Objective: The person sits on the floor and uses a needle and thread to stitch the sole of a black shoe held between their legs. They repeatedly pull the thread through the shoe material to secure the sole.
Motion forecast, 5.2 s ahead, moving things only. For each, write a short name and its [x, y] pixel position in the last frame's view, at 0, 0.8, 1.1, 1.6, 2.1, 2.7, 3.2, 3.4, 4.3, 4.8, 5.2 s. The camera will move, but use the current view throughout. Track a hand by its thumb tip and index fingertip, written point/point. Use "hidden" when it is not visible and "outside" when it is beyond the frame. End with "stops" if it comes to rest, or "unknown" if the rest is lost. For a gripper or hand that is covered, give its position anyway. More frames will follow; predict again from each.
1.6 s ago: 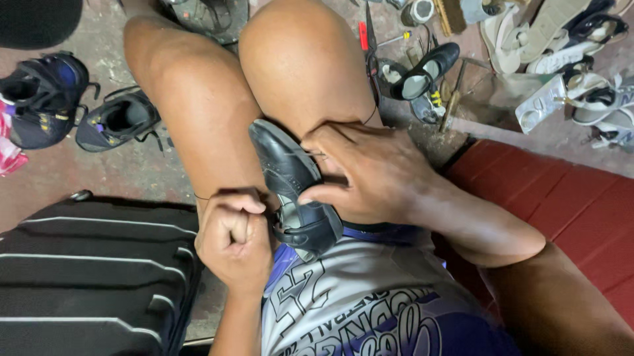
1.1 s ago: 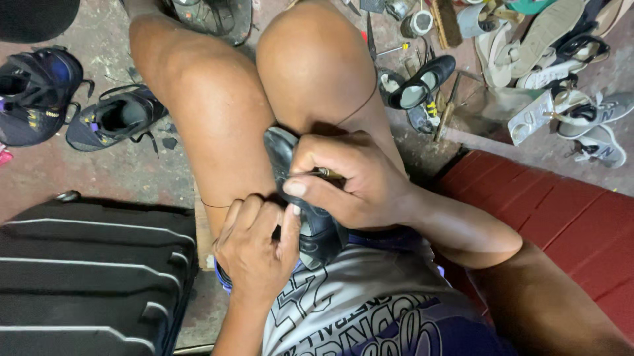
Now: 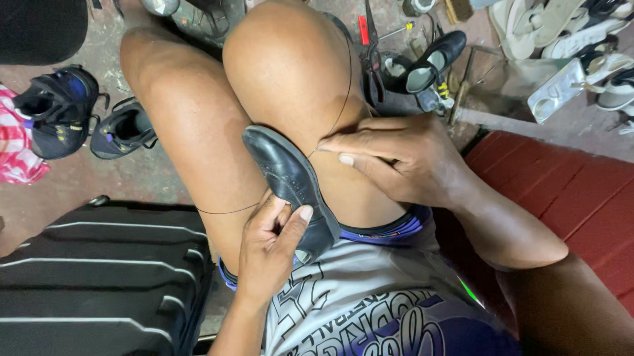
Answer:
black leather strap shoe: [293, 190] [295, 191] [295, 190] [294, 189] [283, 192] [302, 189] [319, 192] [313, 187] [330, 195] [323, 187] [307, 189]
wooden-handled stitching awl: [342, 154] [330, 164] [313, 159] [316, 158] [319, 158] [378, 156] [368, 174] [358, 176] [361, 193] [359, 170] [357, 153]
black thread: [337, 121] [337, 121] [337, 121] [337, 121] [222, 230] [255, 228] [233, 217] [229, 214] [243, 228] [235, 224] [350, 129]
left hand: [309, 212]/[305, 189] [308, 217]/[305, 183] [310, 215]/[308, 188] [312, 212]/[309, 199] [146, 247]/[151, 245] [223, 250]/[231, 241] [308, 199]/[319, 193] [312, 196]/[320, 187] [329, 203]/[338, 202] [323, 196]/[332, 197] [299, 205]/[308, 201]
right hand: [346, 155]/[328, 141] [339, 167]/[315, 151] [343, 168]/[312, 149] [313, 166]/[292, 150] [329, 165]/[314, 154] [358, 163]/[344, 150] [367, 177]/[357, 168] [361, 182]/[354, 173] [390, 195]/[382, 189] [376, 179]/[366, 168] [345, 170]/[385, 148]

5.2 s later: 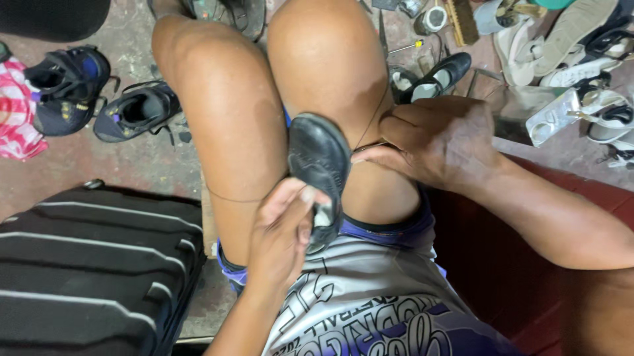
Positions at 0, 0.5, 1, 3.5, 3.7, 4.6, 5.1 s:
black leather strap shoe: [319, 178] [312, 184] [300, 142] [298, 171] [299, 167] [284, 182] [286, 179]
wooden-handled stitching awl: [374, 145] [444, 112] [401, 161] hidden hidden [315, 153] [312, 147]
black thread: [371, 121] [368, 127] [372, 125] [333, 109] [336, 112] [233, 195] [348, 108]
left hand: [309, 193]/[318, 190] [279, 206]/[282, 188] [379, 167]/[374, 147] [323, 182]/[267, 92] [329, 181]/[278, 93] [151, 226]/[147, 244] [268, 189]/[246, 179]
right hand: [360, 161]/[402, 143] [403, 124]/[443, 115] [387, 166]/[437, 156] [437, 130]/[435, 109] [346, 170]/[334, 142] [289, 171]/[290, 116] [323, 196]/[316, 107]

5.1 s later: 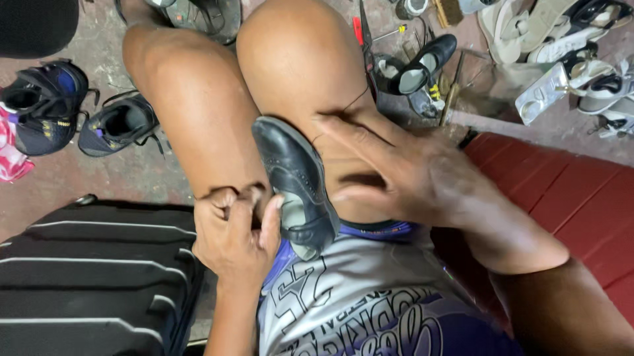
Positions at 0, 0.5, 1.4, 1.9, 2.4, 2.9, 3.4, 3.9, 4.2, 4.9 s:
wooden-handled stitching awl: [319, 153] [316, 147] [294, 155] [398, 97] [342, 153] [345, 148] [319, 140] [328, 142] [334, 144] [382, 146]
black thread: [349, 105] [355, 105] [355, 97] [344, 107] [344, 107] [344, 107] [344, 107] [344, 107] [229, 206] [257, 213]
left hand: [279, 198]/[256, 191] [251, 206]/[244, 238] [285, 200]/[275, 213] [314, 205]/[301, 195] [308, 206]/[316, 188] [307, 207]/[315, 192] [309, 203]/[311, 187] [312, 205]/[313, 199] [217, 233]/[228, 228] [200, 253]/[211, 253]
right hand: [336, 201]/[321, 116] [295, 195]/[295, 124] [265, 152]/[288, 152] [386, 78]/[361, 87] [347, 153]/[324, 139] [357, 151]/[328, 136] [351, 150]/[318, 133] [318, 140]/[313, 133] [331, 146]/[323, 140] [354, 155]/[345, 143]

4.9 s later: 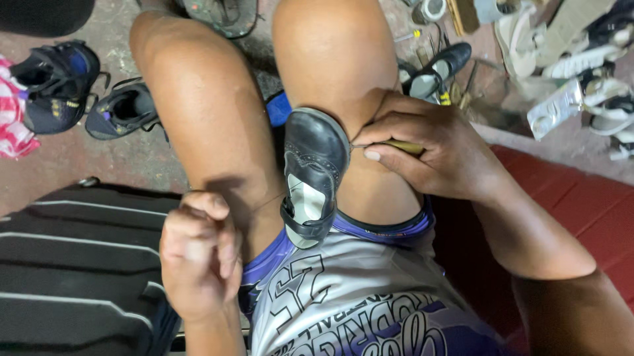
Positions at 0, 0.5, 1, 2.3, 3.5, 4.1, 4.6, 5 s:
black leather strap shoe: [314, 176] [312, 180] [305, 184] [304, 175] [330, 196] [325, 181] [321, 169] [328, 170]
wooden-handled stitching awl: [396, 146] [377, 154] [354, 167] [356, 138] [375, 155] [406, 161] [397, 157] [391, 153]
black thread: [263, 205] [219, 203] [223, 206] [220, 205] [352, 128] [227, 188] [350, 134] [350, 122]
left hand: [202, 238]/[213, 239] [294, 190]/[314, 195] [301, 191]/[310, 189] [288, 199]/[297, 185] [328, 152]/[321, 144] [365, 186]/[346, 106] [362, 177]/[300, 81] [365, 166]/[305, 67]
right hand: [367, 153]/[359, 140] [367, 162]/[361, 152] [374, 166]/[380, 156] [346, 159]/[385, 129] [360, 183]/[390, 138] [366, 180]/[367, 171] [561, 43]/[577, 38] [409, 131]/[405, 103]

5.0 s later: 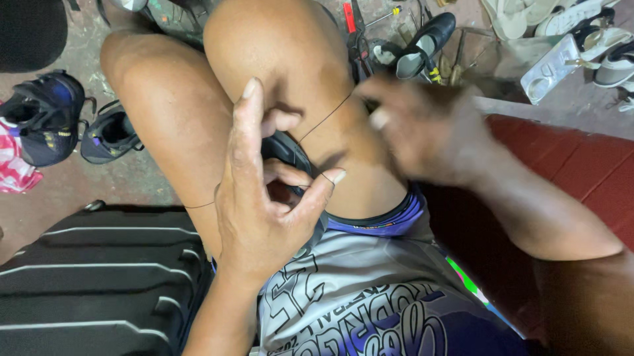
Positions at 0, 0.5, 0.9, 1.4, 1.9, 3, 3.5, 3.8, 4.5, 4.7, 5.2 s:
black leather strap shoe: [295, 178] [285, 185] [281, 187] [281, 182] [284, 184] [283, 183] [283, 177] [282, 172] stops
wooden-handled stitching awl: [361, 150] [353, 146] [318, 143] [341, 147] [301, 139] [279, 146] [337, 104] [351, 107] [323, 130] [318, 129] [299, 121]
black thread: [325, 119] [327, 131] [245, 207] [336, 122] [207, 195] [360, 79] [330, 113] stops
left hand: [336, 167]/[247, 80] [261, 205]/[246, 190] [166, 252]/[168, 286] [269, 195]/[246, 184] [252, 199]/[250, 220] [274, 204]/[261, 230] [303, 216]/[277, 186] [319, 210]/[291, 177] [304, 203]/[298, 167] [304, 203]/[296, 166] [317, 194]/[300, 156]
right hand: [384, 120]/[374, 93] [317, 183]/[307, 118] [283, 175]/[281, 119] [329, 189]/[312, 95] [280, 187]/[271, 114] [249, 146]/[267, 148] [335, 63]/[315, 85] [355, 118]/[337, 111] [327, 135]/[301, 117] [329, 136]/[300, 115] [338, 126]/[294, 110]

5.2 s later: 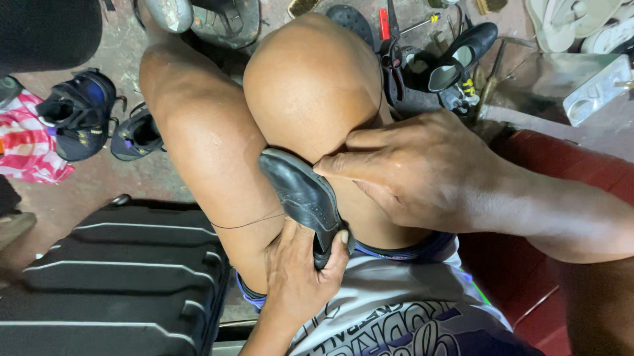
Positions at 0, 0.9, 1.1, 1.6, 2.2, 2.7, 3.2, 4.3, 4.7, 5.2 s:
black leather strap shoe: [307, 203] [316, 199] [307, 218] [327, 193] [336, 197] [334, 186] [329, 190] [317, 191] [308, 200] [303, 204]
wooden-handled stitching awl: [327, 174] [319, 178] [346, 174] [411, 167] [431, 186] [387, 199] [376, 204] [361, 193] [400, 155] [421, 200]
black thread: [378, 107] [378, 107] [216, 243] [269, 229] [227, 253] [248, 237] [241, 241] [242, 243] [368, 164] [380, 195]
left hand: [341, 235]/[325, 197] [345, 245]/[329, 208] [276, 259]/[278, 252] [287, 239]/[253, 214] [298, 242]/[310, 231] [338, 209]/[354, 202] [333, 216]/[351, 212] [317, 221]/[331, 218] [301, 246]/[302, 221] [377, 241]/[365, 224]
right hand: [367, 180]/[322, 163] [324, 173]/[335, 170] [337, 179]/[328, 172] [388, 171]/[380, 166] [407, 188]/[394, 182] [403, 204]/[390, 199] [400, 192]/[406, 197] [384, 199]/[376, 182] [390, 174]/[463, 147] [405, 225]/[471, 190]

